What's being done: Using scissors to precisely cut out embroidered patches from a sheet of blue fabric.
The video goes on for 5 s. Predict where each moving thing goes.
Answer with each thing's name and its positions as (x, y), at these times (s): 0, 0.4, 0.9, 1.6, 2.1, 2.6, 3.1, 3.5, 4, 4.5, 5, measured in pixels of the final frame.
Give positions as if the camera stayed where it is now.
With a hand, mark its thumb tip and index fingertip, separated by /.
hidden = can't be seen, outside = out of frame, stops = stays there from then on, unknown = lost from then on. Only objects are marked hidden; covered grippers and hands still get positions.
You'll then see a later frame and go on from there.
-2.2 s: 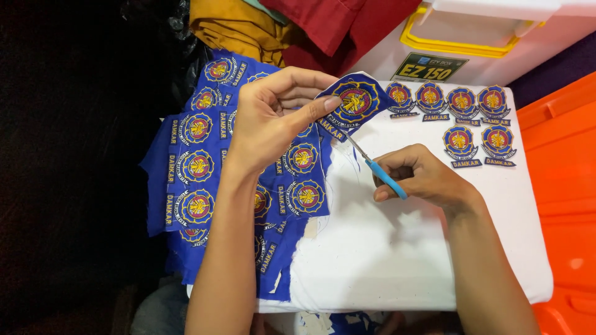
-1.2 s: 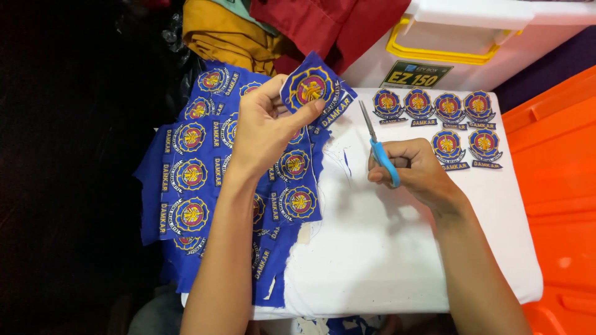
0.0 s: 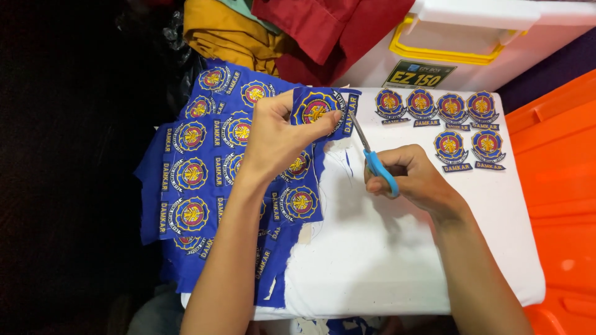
blue-handled scissors: (370, 155) (391, 136) (415, 126) (409, 132) (396, 142) (393, 143) (378, 151) (375, 157) (378, 161) stops
blue embroidered DAMKAR patch: (322, 113) (326, 117) (351, 130) (359, 143) (331, 112) (339, 117) (333, 115) (338, 122) (335, 126) stops
left hand: (340, 116)/(331, 115) (341, 121)/(333, 116) (369, 140)/(366, 121) (376, 154)/(375, 131) (352, 117)/(341, 101) (355, 118)/(345, 103) (351, 117)/(343, 105) (355, 123)/(346, 102) (354, 123)/(341, 116) (353, 125)/(340, 122) (360, 129)/(350, 124)
right hand: (366, 186)/(377, 191) (377, 154)/(388, 168) (384, 138)/(402, 149) (383, 144)/(408, 156) (374, 168)/(394, 177) (371, 172)/(387, 173) (370, 179)/(378, 182) (370, 185)/(376, 188) (372, 186)/(376, 187) (370, 183)/(380, 185) (372, 183)/(383, 186)

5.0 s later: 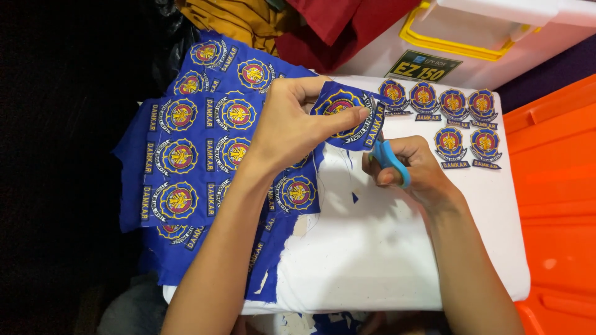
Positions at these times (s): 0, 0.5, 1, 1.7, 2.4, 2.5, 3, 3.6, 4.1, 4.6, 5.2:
left hand: (371, 116)/(361, 109) (364, 109)/(355, 114) (363, 112)/(354, 120) (356, 104)/(350, 103) (358, 109)/(355, 109) (359, 110)/(355, 110) (358, 110)/(355, 110) (359, 110)/(355, 112) (362, 115)/(356, 118) stops

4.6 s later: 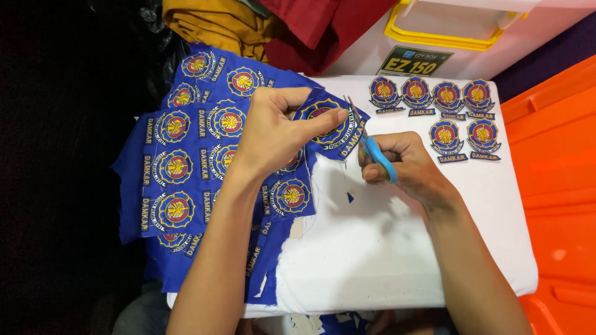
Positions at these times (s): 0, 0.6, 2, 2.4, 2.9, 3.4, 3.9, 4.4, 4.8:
left hand: (343, 116)/(336, 119) (341, 117)/(336, 118) (344, 126)/(342, 118) (342, 126)/(339, 121) (341, 126)/(340, 119) (341, 126)/(335, 120) (336, 123)/(331, 108) (339, 123)/(330, 103) (340, 125)/(332, 89)
right hand: (359, 171)/(376, 172) (359, 172)/(377, 174) (359, 173)/(375, 175) (358, 175)/(374, 176) (353, 176)/(374, 178) (355, 171)/(373, 175) (355, 169)/(372, 174) (357, 178)/(372, 177) (354, 183)/(370, 181)

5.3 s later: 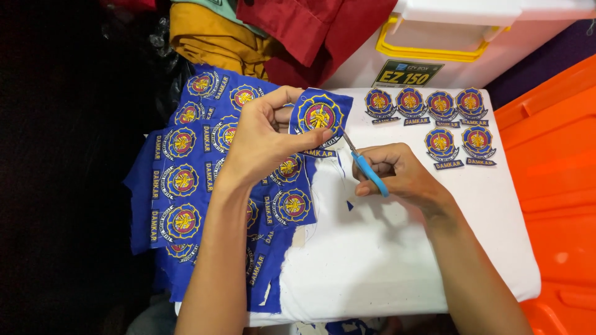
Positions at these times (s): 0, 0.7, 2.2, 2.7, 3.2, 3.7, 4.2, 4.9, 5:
blue-handled scissors: (359, 159) (358, 159) (357, 142) (357, 142) (358, 141) (394, 119) (388, 122) stops
blue embroidered DAMKAR patch: (319, 121) (320, 119) (307, 111) (307, 109) (304, 108) (334, 137) stops
left hand: (330, 135)/(324, 102) (332, 129)/(329, 105) (327, 119)/(313, 87) (324, 119)/(308, 76) (321, 118)/(308, 75) (345, 139)/(341, 108) (345, 145)/(346, 114) stops
right hand: (351, 191)/(366, 188) (349, 191)/(366, 187) (350, 158)/(376, 159) (349, 156)/(374, 158) (356, 150)/(377, 157) (359, 141)/(372, 144) stops

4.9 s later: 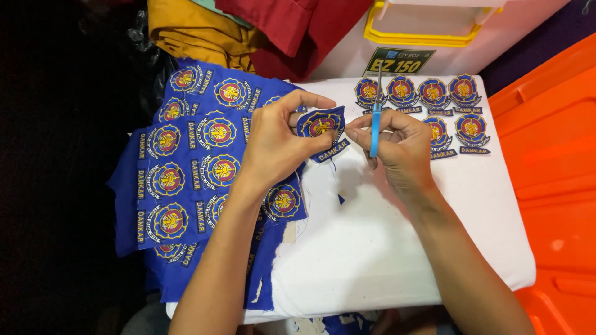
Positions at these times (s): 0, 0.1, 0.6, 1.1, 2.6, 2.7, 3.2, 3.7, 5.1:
blue-handled scissors: (376, 113) (375, 113) (373, 115) (377, 113) (380, 114) (375, 120) (346, 138) (345, 140) (342, 142)
blue embroidered DAMKAR patch: (323, 132) (323, 132) (326, 134) (319, 128) (322, 126) (317, 130) (295, 139) (285, 129) (281, 123)
left hand: (330, 138)/(330, 105) (330, 138)/(330, 105) (332, 140)/(331, 107) (327, 135)/(325, 104) (313, 114)/(312, 90) (312, 116)/(311, 90) (302, 120)/(308, 92) (292, 132)/(297, 89) (293, 121)/(290, 103)
right hand: (347, 130)/(360, 133) (347, 130)/(360, 133) (347, 134)/(363, 138) (354, 130)/(371, 137) (357, 129)/(379, 136) (362, 134)/(382, 136) (344, 157)/(372, 152) (355, 150)/(366, 150) (350, 145)/(362, 147)

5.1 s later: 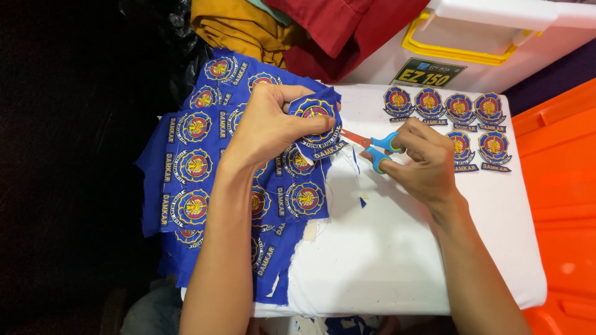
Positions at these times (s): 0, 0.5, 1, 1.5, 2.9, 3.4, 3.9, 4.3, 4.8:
blue embroidered DAMKAR patch: (318, 122) (317, 122) (316, 122) (323, 120) (333, 112) stops
left hand: (330, 121)/(329, 103) (329, 122)/(328, 104) (329, 121)/(328, 103) (340, 117)/(338, 97) (344, 102)/(332, 93) (351, 106)/(334, 95) (348, 106)/(332, 96) stops
right hand: (379, 150)/(392, 153) (388, 149)/(399, 155) (385, 153)/(400, 158) (366, 160)/(397, 162) (361, 154)/(393, 162) (360, 152)/(390, 161) (362, 151)/(391, 162) (381, 153)/(391, 159) (378, 151)/(391, 162)

